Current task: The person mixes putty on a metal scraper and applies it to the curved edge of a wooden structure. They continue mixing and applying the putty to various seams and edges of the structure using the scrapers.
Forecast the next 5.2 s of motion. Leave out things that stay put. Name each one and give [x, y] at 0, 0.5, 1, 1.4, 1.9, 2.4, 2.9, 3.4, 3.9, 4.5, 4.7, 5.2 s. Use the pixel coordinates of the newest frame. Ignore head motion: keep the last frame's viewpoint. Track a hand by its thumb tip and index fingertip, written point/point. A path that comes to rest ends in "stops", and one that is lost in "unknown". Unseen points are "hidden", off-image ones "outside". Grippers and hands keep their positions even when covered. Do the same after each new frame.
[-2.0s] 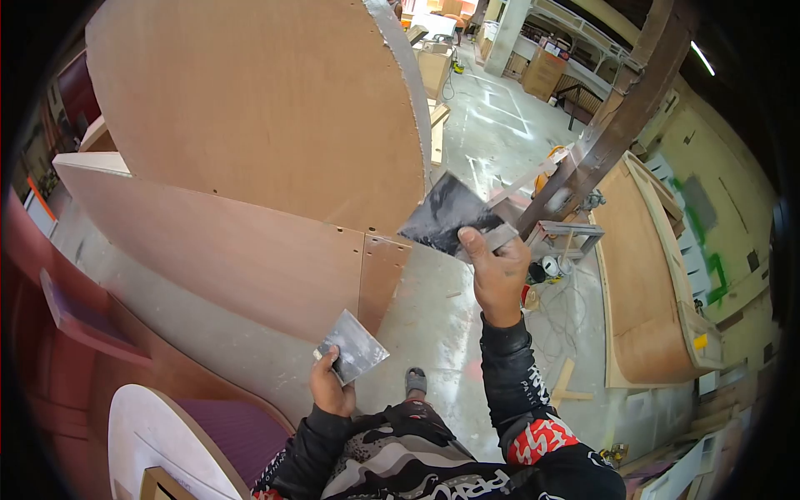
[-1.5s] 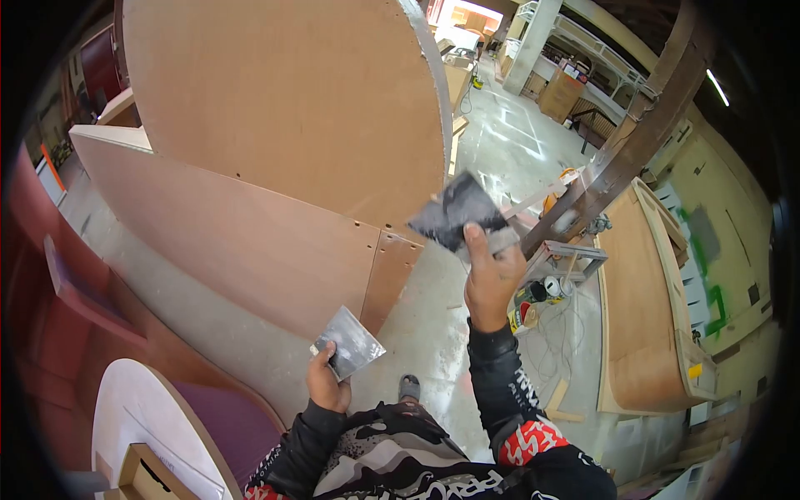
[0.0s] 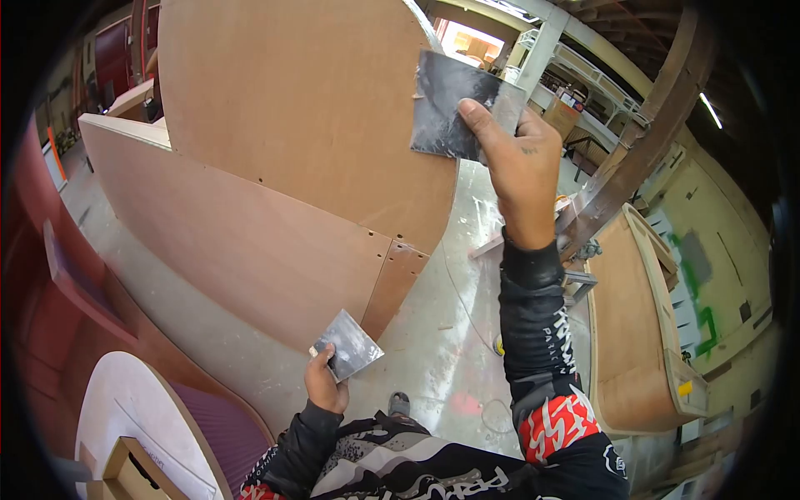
large dark metal scraper: [462, 109] [358, 350] [416, 356] [488, 363] [498, 387] [486, 398] [456, 391] [350, 410] [212, 354] [114, 243] [93, 207] [78, 210]
small silvery metal scraper: [346, 346] [330, 361] [388, 374] [452, 380] [458, 380] [453, 377] [417, 398] [322, 403] [203, 397] [82, 275] [86, 252] [68, 213]
left hand: [330, 347]/[333, 339] [312, 353]/[328, 340] [376, 358]/[385, 357] [439, 367]/[442, 371] [449, 374]/[445, 376] [447, 376]/[440, 370] [403, 394]/[398, 389] [304, 389]/[309, 394] [219, 429]/[202, 404] [89, 291]/[82, 266] [92, 263]/[88, 240] [73, 223]/[69, 206]
right hand: [481, 114]/[480, 115] [392, 378]/[363, 363] [433, 382]/[416, 366] [490, 387]/[484, 369] [507, 397]/[503, 383] [498, 410]/[493, 394] [460, 409]/[452, 391] [369, 413]/[348, 406] [220, 383]/[216, 380] [117, 229]/[116, 237] [100, 193]/[97, 199] [80, 195]/[81, 203]

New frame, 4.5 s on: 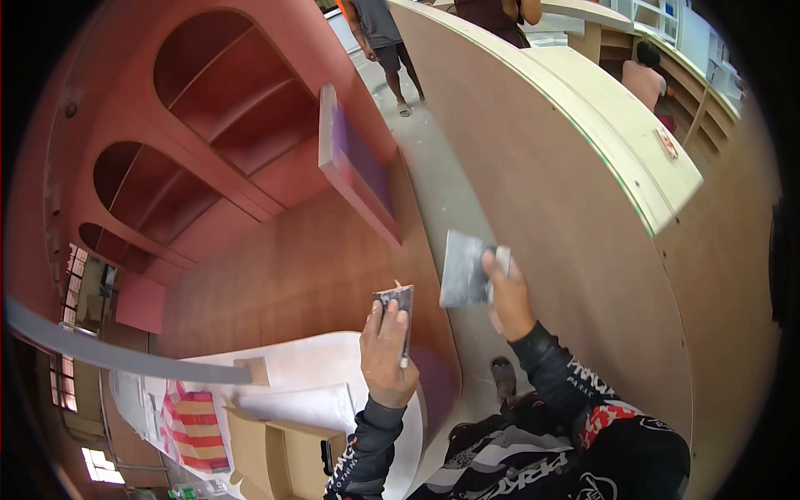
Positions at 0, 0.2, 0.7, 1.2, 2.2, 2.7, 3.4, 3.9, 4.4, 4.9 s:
large dark metal scraper: [471, 271] [448, 188] [397, 134] [397, 87] [401, 46] [394, 61] [399, 76] [407, 81] [360, 51] [369, 34]
small silvery metal scraper: [395, 319] [411, 259] [375, 128] [376, 90] [388, 49] [365, 47] [362, 40] stops
left hand: [397, 344]/[401, 311] [418, 283]/[424, 247] [382, 148]/[378, 120] [377, 100]/[378, 85] [387, 51]/[388, 46] [366, 50]/[365, 45] [362, 42]/[360, 39] [361, 41]/[360, 39] [358, 42]/[356, 39] [364, 42]/[363, 35]
right hand: [488, 257]/[477, 258] [473, 173]/[460, 174] [406, 113]/[403, 122] [405, 78]/[403, 84] [403, 43]/[405, 48] [395, 56]/[396, 61] [400, 69]/[404, 74] [407, 75]/[413, 80] [362, 45]/[362, 50] [374, 29]/[373, 34]

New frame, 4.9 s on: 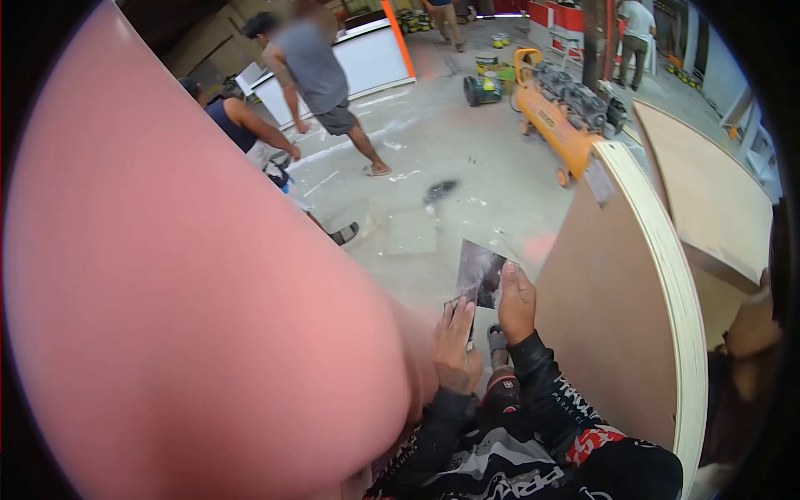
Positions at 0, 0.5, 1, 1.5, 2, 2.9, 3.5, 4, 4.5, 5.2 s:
large dark metal scraper: [484, 274] [544, 351] outside hidden hidden hidden hidden hidden hidden hidden
small silvery metal scraper: [460, 317] [462, 387] outside hidden hidden hidden hidden hidden hidden hidden
left hand: [463, 336]/[464, 305] [467, 391]/[465, 368] outside/[513, 498] unknown
right hand: [507, 265]/[492, 275] [559, 339]/[546, 357] outside/[580, 492] unknown

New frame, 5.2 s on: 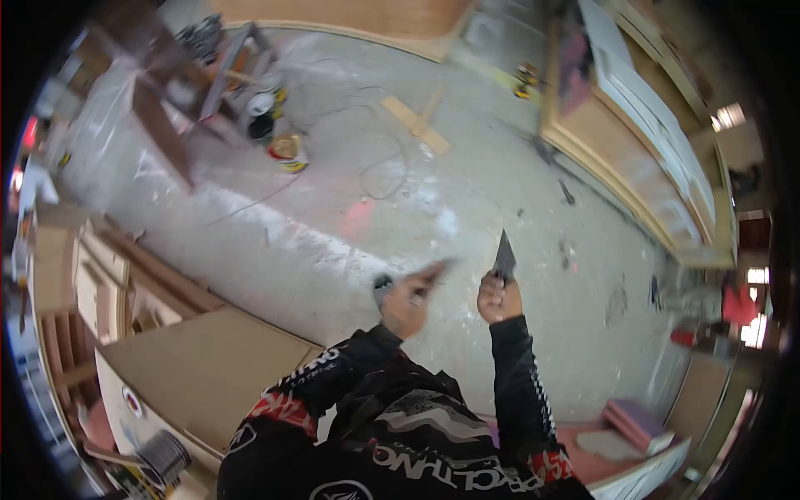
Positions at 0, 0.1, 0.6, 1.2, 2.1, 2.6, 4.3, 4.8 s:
large dark metal scraper: [504, 259] [478, 248] [382, 203] [351, 229] [492, 300] [491, 322] [318, 213] [311, 184]
small silvery metal scraper: [432, 275] [469, 265] [350, 220] [365, 243] [487, 335] [526, 332] [387, 287] [354, 330]
left hand: [424, 285]/[423, 275] [446, 268]/[458, 255] [360, 234]/[342, 201] [376, 264]/[349, 244] [497, 322]/[504, 321] [537, 335]/[519, 345] [387, 303]/[390, 292] [357, 342]/[361, 327]
right hand: [503, 266]/[496, 271] [483, 258]/[475, 265] [389, 184]/[398, 180] [364, 235]/[378, 236] [487, 275]/[476, 290] [505, 303]/[493, 300] [319, 213]/[319, 225] [313, 172]/[315, 187]

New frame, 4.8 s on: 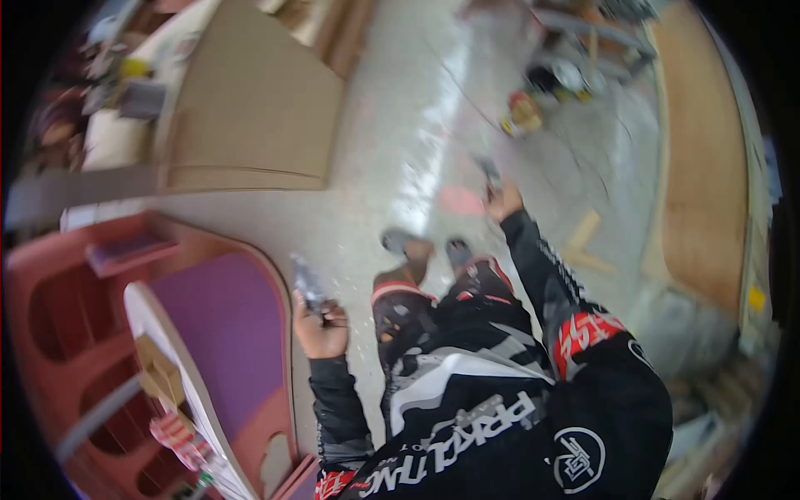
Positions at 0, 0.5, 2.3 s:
large dark metal scraper: [488, 174] [507, 165] [353, 33]
small silvery metal scraper: [309, 286] [303, 235] [233, 66]
left hand: [297, 291]/[312, 294] [292, 237]/[307, 239] [213, 77]/[233, 74]
right hand: [502, 175]/[486, 177] [520, 174]/[499, 179] [358, 30]/[365, 29]

